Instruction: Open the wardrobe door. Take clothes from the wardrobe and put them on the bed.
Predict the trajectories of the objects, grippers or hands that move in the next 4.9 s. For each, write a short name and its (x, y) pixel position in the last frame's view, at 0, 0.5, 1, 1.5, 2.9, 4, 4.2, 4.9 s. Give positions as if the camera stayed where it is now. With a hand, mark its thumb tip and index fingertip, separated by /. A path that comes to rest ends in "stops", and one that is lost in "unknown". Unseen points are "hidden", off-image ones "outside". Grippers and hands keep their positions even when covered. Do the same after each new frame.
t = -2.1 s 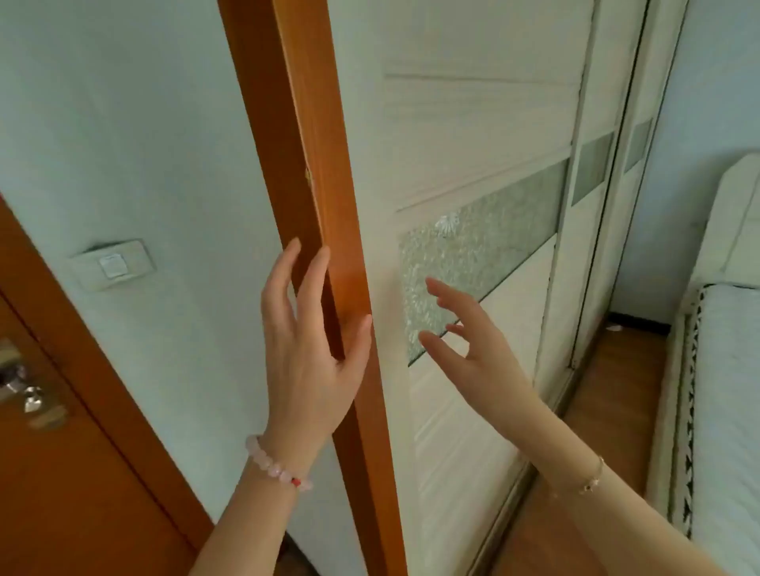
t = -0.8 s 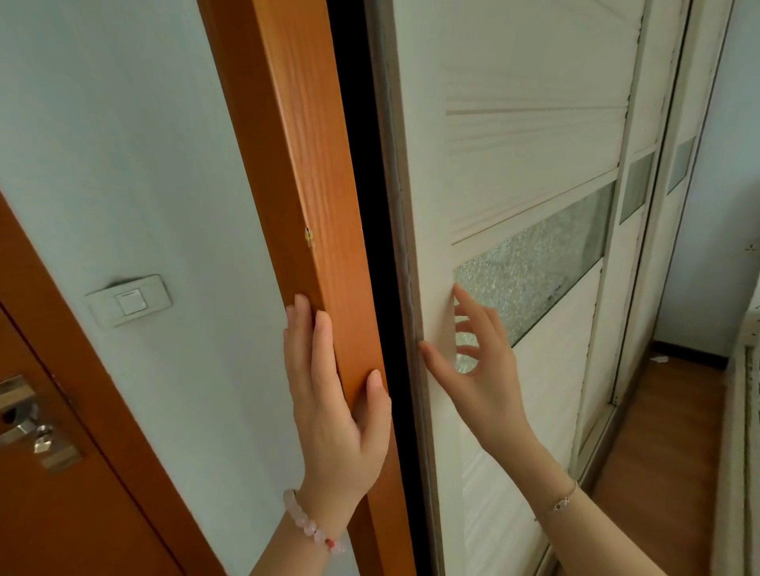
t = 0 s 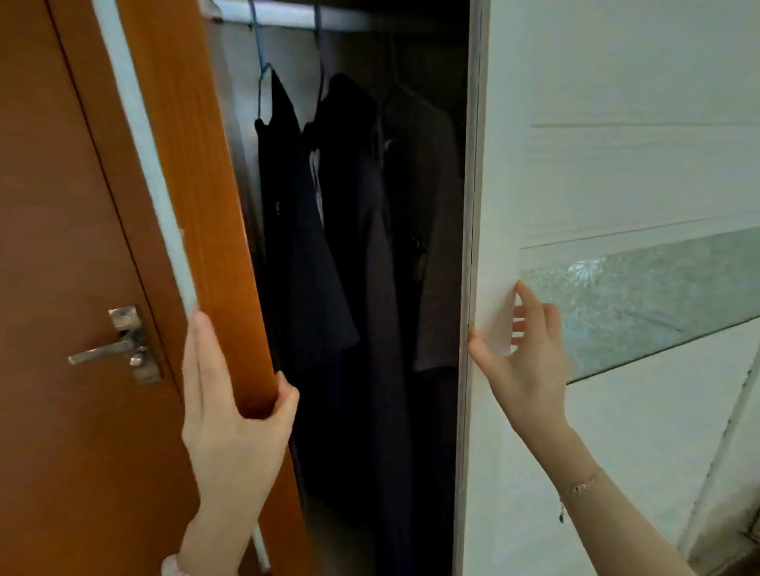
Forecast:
white sliding wardrobe door: (653, 299) (741, 282) (729, 266) (757, 257) outside hidden hidden hidden
black trousers on purple hanger: (362, 321) (362, 321) (362, 321) (362, 321) (362, 321) (362, 321) (362, 321) (360, 250)
gray cat T-shirt on blue hanger: (427, 273) (427, 273) (427, 273) (427, 273) (427, 273) (427, 273) (427, 273) (430, 243)
left hand: (286, 378)/(207, 310) (537, 401)/(509, 345) (547, 393)/(528, 348) (621, 374)/(588, 349) (741, 332)/(694, 326) (475, 173)/(486, 150) (405, 73)/(393, 37) (363, 115)/(361, 107)
right hand: (468, 328)/(513, 281) (517, 317)/(560, 263) (544, 308)/(575, 254) (617, 291)/(648, 249) (720, 268)/(743, 239) (506, 161)/(497, 142) (464, 80)/(448, 71) (433, 117)/(416, 115)

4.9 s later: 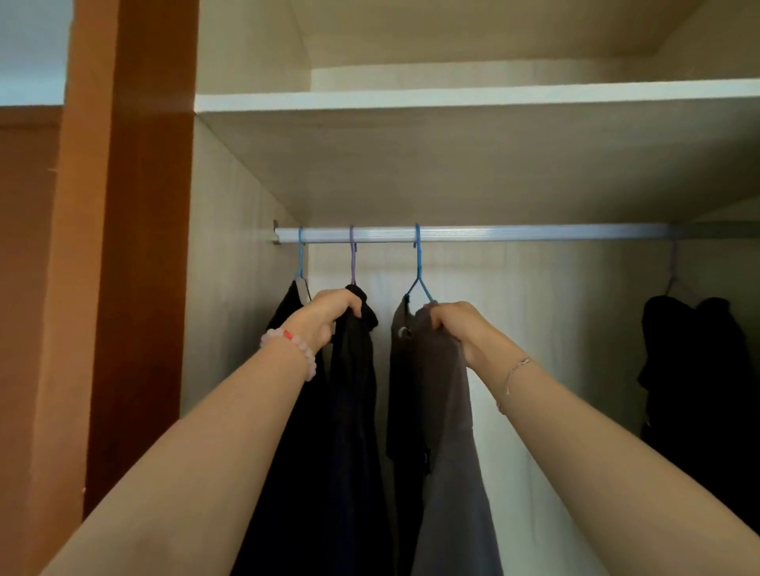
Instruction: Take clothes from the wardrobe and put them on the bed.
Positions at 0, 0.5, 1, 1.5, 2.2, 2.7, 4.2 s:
black trousers on purple hanger: (354, 451) (361, 443) (347, 437) outside outside outside hidden
gray cat T-shirt on blue hanger: (442, 457) (472, 453) (490, 477) outside outside hidden hidden
left hand: (358, 320)/(360, 311) (347, 303)/(352, 302) (356, 274)/(361, 276) (337, 468)/(370, 417) outside outside unknown
right hand: (433, 321)/(419, 317) (450, 295)/(439, 289) (493, 308)/(461, 295) (551, 478)/(500, 433) outside unknown

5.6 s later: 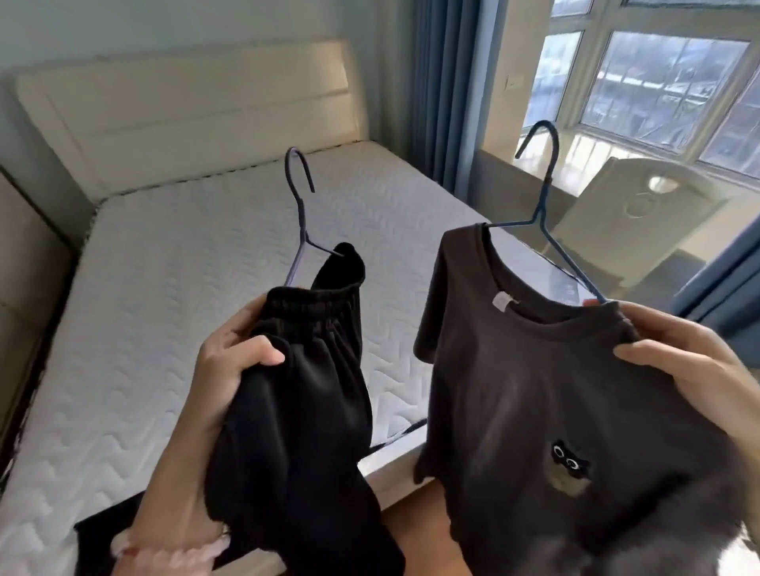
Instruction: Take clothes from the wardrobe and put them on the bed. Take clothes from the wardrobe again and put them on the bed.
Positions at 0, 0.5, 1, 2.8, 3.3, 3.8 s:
black trousers on purple hanger: (303, 457) (280, 393) (267, 357) (274, 388) stops
gray cat T-shirt on blue hanger: (552, 463) (465, 363) (422, 314) (382, 331) (382, 331) hidden

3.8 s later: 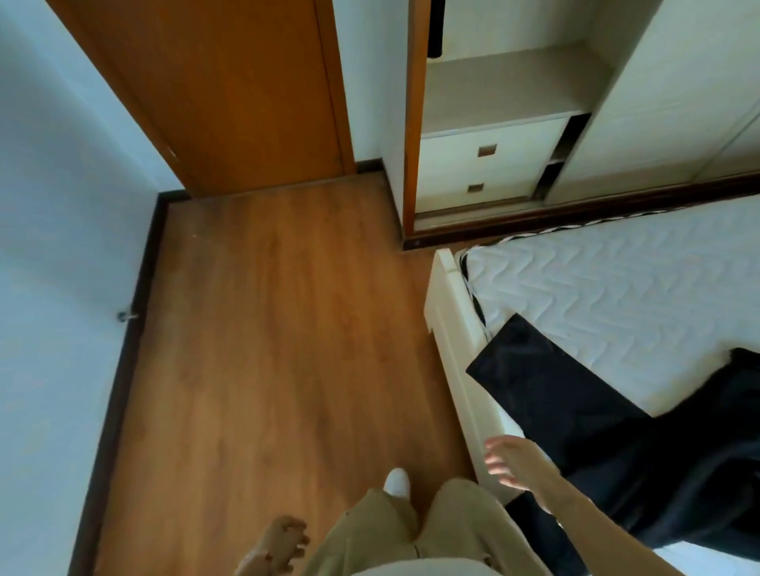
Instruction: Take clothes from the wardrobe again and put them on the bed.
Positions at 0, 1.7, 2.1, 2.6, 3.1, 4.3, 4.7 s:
black Li-Ning T-shirt on blue hanger: (436, 30) (436, 30) (436, 30) outside outside outside outside

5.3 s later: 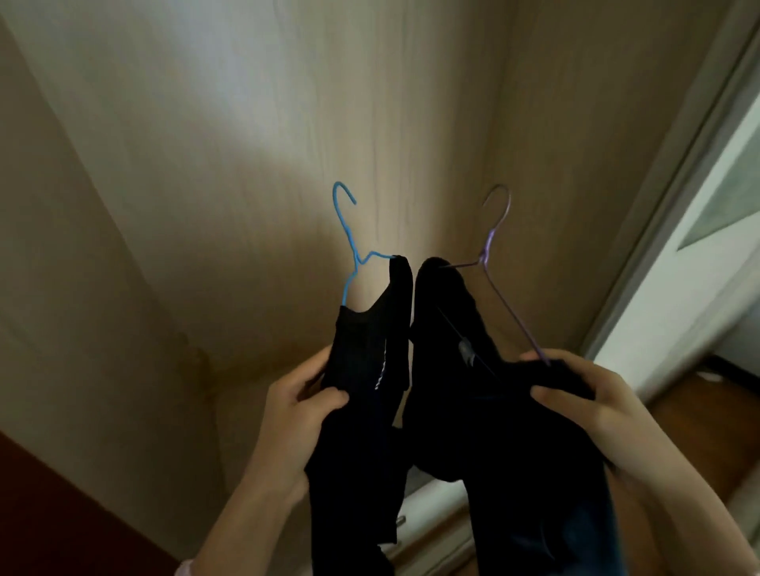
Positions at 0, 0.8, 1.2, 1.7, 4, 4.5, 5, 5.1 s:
black Li-Ning T-shirt on blue hanger: (360, 445) outside hidden hidden hidden hidden hidden hidden
navy printed shorts on purple hanger: (517, 451) outside hidden hidden hidden hidden hidden hidden
left hand: (348, 396)/(360, 339) outside unknown

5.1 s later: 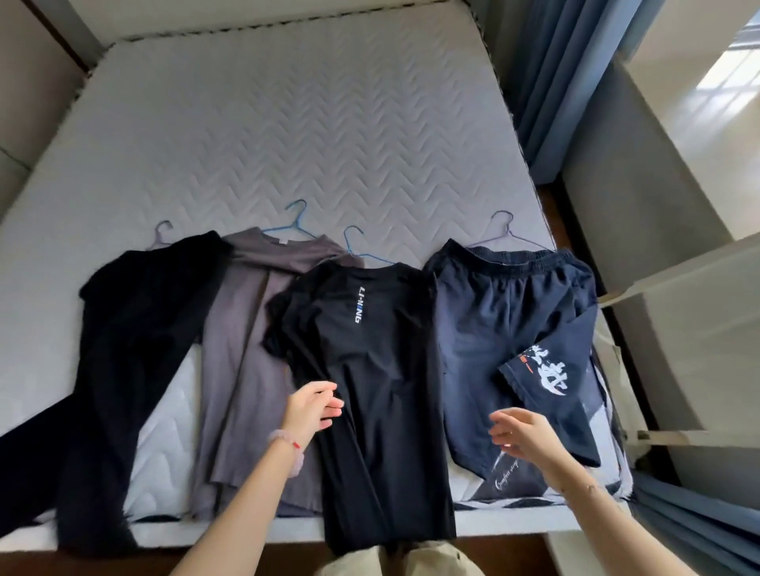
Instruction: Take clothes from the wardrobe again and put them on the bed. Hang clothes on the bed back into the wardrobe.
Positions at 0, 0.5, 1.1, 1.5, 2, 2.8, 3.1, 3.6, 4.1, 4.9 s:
gray cat T-shirt on blue hanger: (249, 368) (249, 368) (249, 368) (249, 368) (249, 368) (249, 368) (249, 368) (256, 314) (256, 318) (62, 301)
black Li-Ning T-shirt on blue hanger: (374, 398) (374, 398) (374, 398) (374, 398) (374, 398) (380, 359) (381, 355) (391, 348) (392, 353) (322, 343)
left hand: (328, 399)/(339, 396) outside (224, 538)/(227, 531) (186, 381)/(195, 375) (257, 307)/(264, 301) (293, 298)/(296, 297) (283, 285)/(286, 286) (257, 237)/(256, 226) (246, 241)/(245, 238) (82, 159)/(82, 161)
right hand: (497, 426)/(492, 429) (487, 540)/(484, 551) (385, 438)/(376, 441) (320, 341)/(311, 340) (326, 282)/(326, 278) (309, 271)/(314, 276) (318, 275)/(318, 277) (321, 281)/(322, 283) (323, 289)/(319, 290) (286, 219)/(289, 232)

